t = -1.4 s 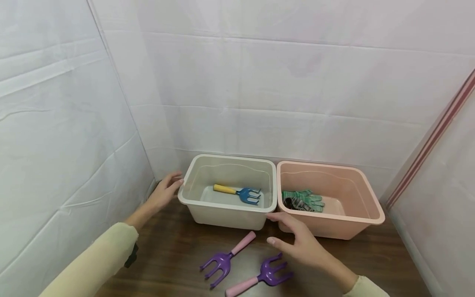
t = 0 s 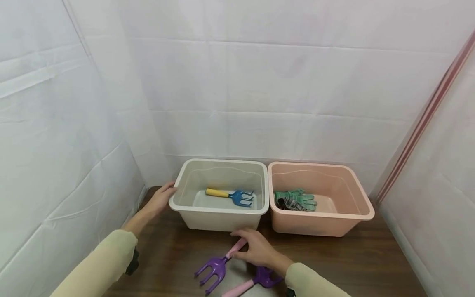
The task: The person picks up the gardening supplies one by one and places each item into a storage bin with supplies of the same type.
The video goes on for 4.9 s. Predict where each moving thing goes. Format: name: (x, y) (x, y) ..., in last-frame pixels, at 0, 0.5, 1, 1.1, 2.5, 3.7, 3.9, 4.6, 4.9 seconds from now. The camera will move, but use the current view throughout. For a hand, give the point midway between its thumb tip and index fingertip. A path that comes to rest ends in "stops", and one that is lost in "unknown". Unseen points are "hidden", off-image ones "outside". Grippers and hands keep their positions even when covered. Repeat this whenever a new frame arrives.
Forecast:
purple hand rake with pink handle: (224, 260) (224, 260) (225, 261) (225, 261) (223, 262) (221, 253) (221, 253) (221, 241) hidden
right hand: (227, 239) (225, 243) (228, 246) (228, 247) (229, 254) (229, 247) (230, 247) (230, 236) unknown

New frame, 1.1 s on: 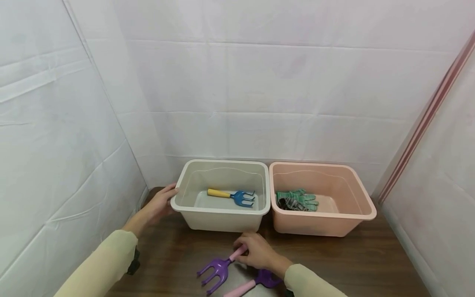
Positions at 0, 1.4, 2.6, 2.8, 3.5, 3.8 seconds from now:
purple hand rake with pink handle: (226, 262) (224, 262) (223, 253) (223, 253) (222, 241) hidden
right hand: (230, 248) (231, 255) (231, 247) (232, 247) (231, 236) unknown

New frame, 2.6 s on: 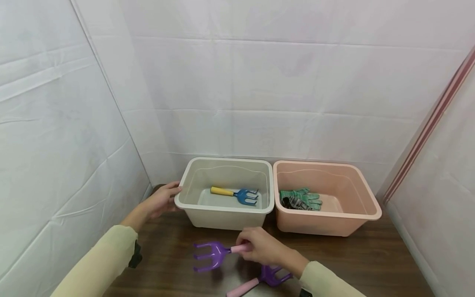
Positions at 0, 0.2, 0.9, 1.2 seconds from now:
purple hand rake with pink handle: (226, 251) (226, 251) (226, 239) hidden
right hand: (234, 246) (235, 245) (235, 234) unknown

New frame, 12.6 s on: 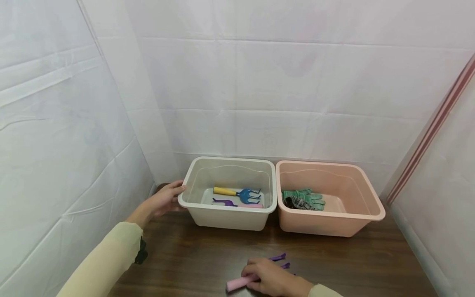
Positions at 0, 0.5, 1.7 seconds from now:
purple hand rake with pink handle: (262, 276) (260, 264) hidden
right hand: (239, 276) (238, 262) unknown

